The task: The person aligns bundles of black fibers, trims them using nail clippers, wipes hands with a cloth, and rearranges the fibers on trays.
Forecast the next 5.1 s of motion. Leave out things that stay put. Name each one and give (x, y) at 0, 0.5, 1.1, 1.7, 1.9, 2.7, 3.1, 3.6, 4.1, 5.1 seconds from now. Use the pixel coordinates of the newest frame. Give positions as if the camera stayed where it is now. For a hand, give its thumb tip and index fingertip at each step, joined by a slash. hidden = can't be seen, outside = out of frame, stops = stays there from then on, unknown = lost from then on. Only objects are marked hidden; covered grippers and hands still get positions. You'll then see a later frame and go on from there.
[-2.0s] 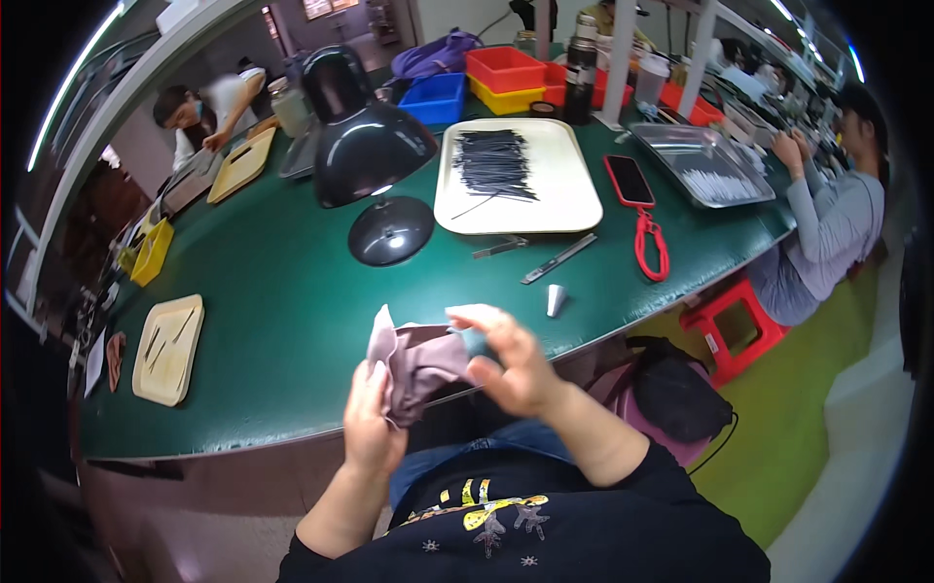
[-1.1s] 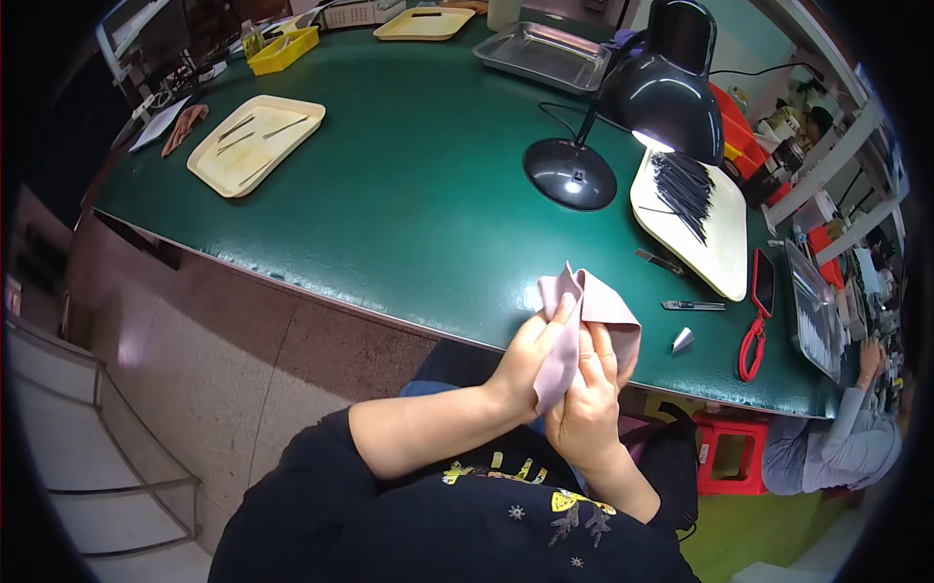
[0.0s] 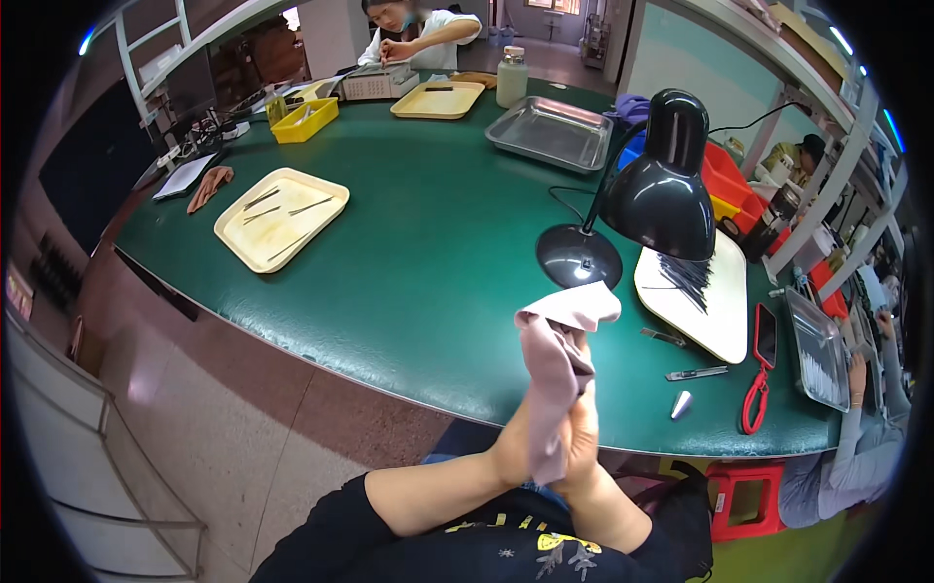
pink cloth: (558, 357) (577, 364) (470, 425) (482, 410) (461, 281) (516, 209) stops
small metal cone: (682, 404) (682, 404) (682, 404) (682, 404) (682, 404) (604, 369) (525, 261) (499, 254) stops
bundle of black fibers: (686, 277) (686, 277) (686, 277) (686, 277) (686, 277) (686, 277) (686, 277) (686, 277) (686, 277) (679, 248)
left hand: (573, 384)/(581, 339) (524, 424)/(532, 396) (409, 374)/(469, 372) (461, 352)/(500, 355) (431, 253)/(461, 254) (476, 197)/(443, 182) (470, 203)/(446, 197) (487, 209)/(465, 200) (508, 224)/(501, 204) (641, 285)/(633, 282)
right hand: (563, 390)/(571, 328) (607, 365)/(620, 360) (487, 401)/(515, 408) (501, 450)/(496, 408) (583, 449)/(585, 432) (606, 380)/(618, 355) (526, 282)/(545, 251) (507, 306)/(510, 294) (633, 303)/(632, 298) (665, 292)/(694, 248)

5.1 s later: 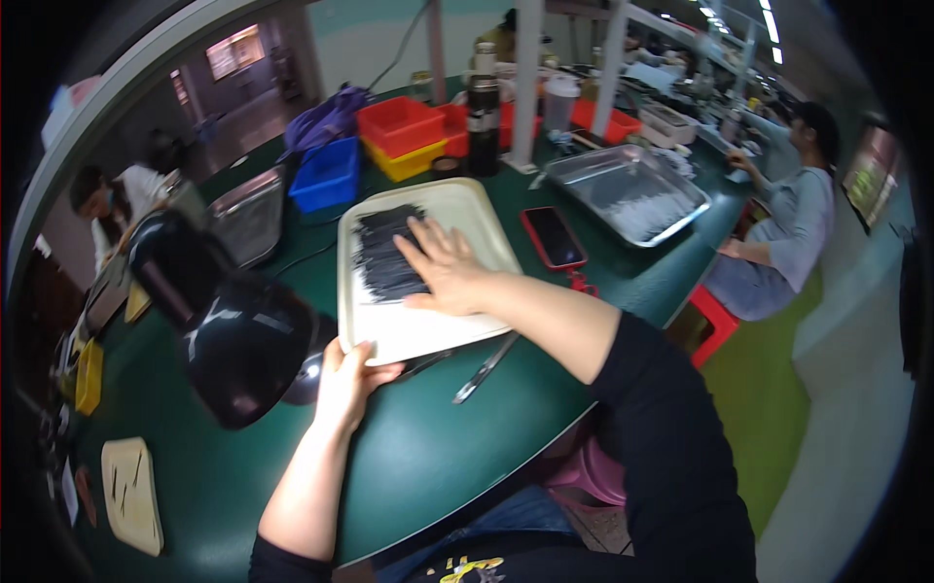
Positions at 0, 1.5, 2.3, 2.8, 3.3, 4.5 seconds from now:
white plastic tray: (426, 271) (436, 279) (410, 274) (424, 262) (452, 262) (421, 273)
bundle of black fibers: (390, 254) (387, 261) (392, 272) (401, 248) (404, 225) (379, 259)
left hand: (368, 337)/(369, 330) (347, 352)/(333, 336) (360, 353)/(358, 337) (369, 350)/(388, 351) (386, 330)/(396, 327) (358, 328)/(365, 320)
right hand: (410, 304)/(408, 235) (410, 170)/(412, 181) (390, 212)/(402, 205) (409, 218)/(426, 210) (416, 217)/(446, 206) (534, 268)/(531, 260)

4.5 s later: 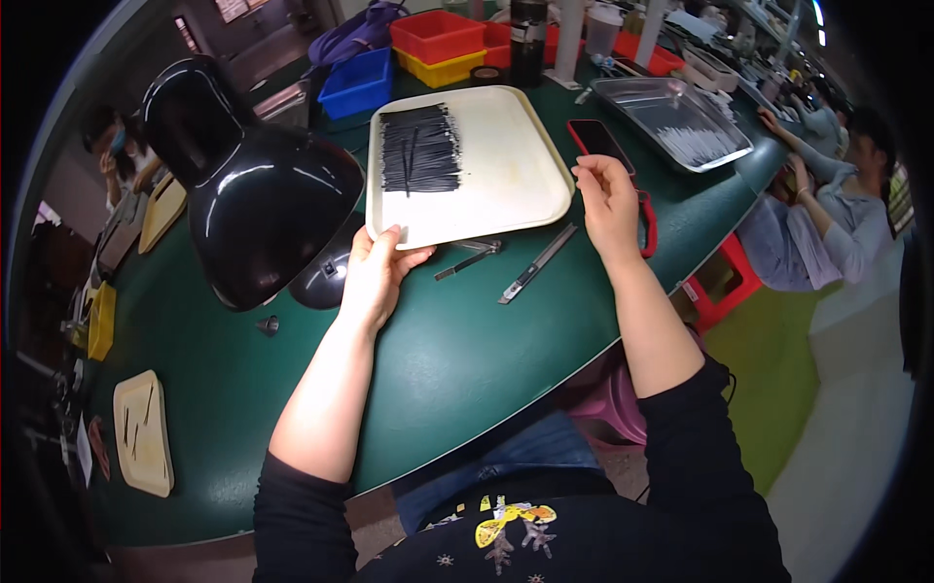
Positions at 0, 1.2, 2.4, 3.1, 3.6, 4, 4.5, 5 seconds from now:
white plastic tray: (464, 165) (465, 177) (456, 173) (461, 161) (467, 161) (444, 169) (440, 303) (281, 442)
bundle of black fibers: (419, 149) (419, 153) (413, 149) (415, 142) (424, 138) (412, 148) (404, 257) (233, 431)
stained pale yellow tray: (517, 116) (517, 116) (517, 116) (517, 116) (517, 116) (487, 151) (443, 130) (449, 144)
left hand: (393, 218)/(399, 214) (411, 219)/(411, 215) (404, 219)/(404, 216) (403, 220)/(411, 216) (391, 228)/(393, 216) (362, 247)/(360, 233) (330, 439)/(334, 399) (278, 573)/(257, 539)
right hand: (584, 168)/(581, 160) (433, 155)/(433, 153) (430, 156)/(435, 151) (445, 183)/(451, 175) (554, 134)/(557, 138) (564, 114)/(562, 121) (564, 126)/(559, 123) (543, 132)/(539, 129)

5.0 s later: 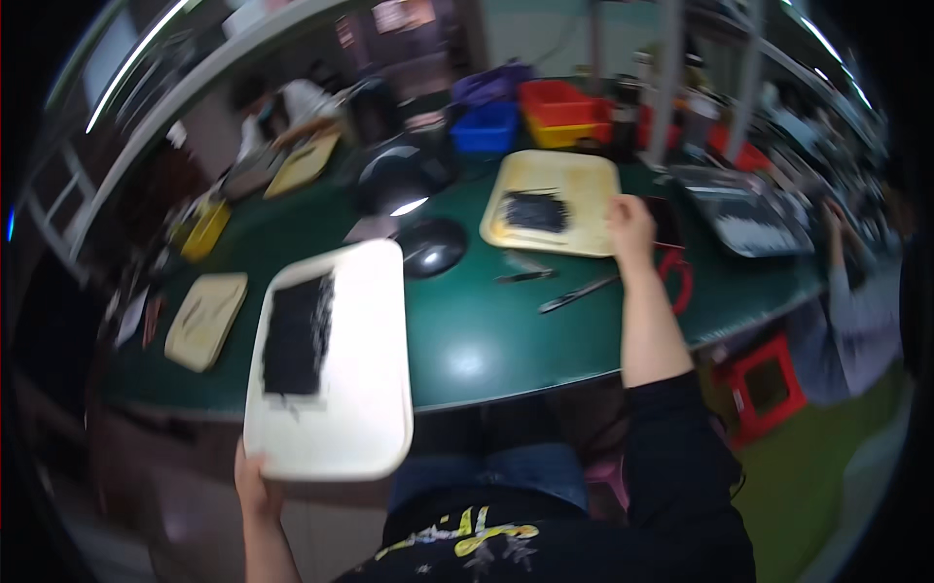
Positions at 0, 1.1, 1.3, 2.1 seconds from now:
white plastic tray: (330, 361) (282, 227) stops
bundle of black fibers: (298, 335) (262, 240) stops
stained pale yellow tray: (553, 203) (517, 176) (518, 176) (551, 188)
left hand: (261, 453)/(263, 423) (299, 250)/(292, 248) (310, 246)/(298, 241) (298, 254)/(296, 257)
right hand: (614, 199)/(613, 196) (601, 217)/(602, 209) (602, 217)/(602, 211) (591, 229)/(588, 226)

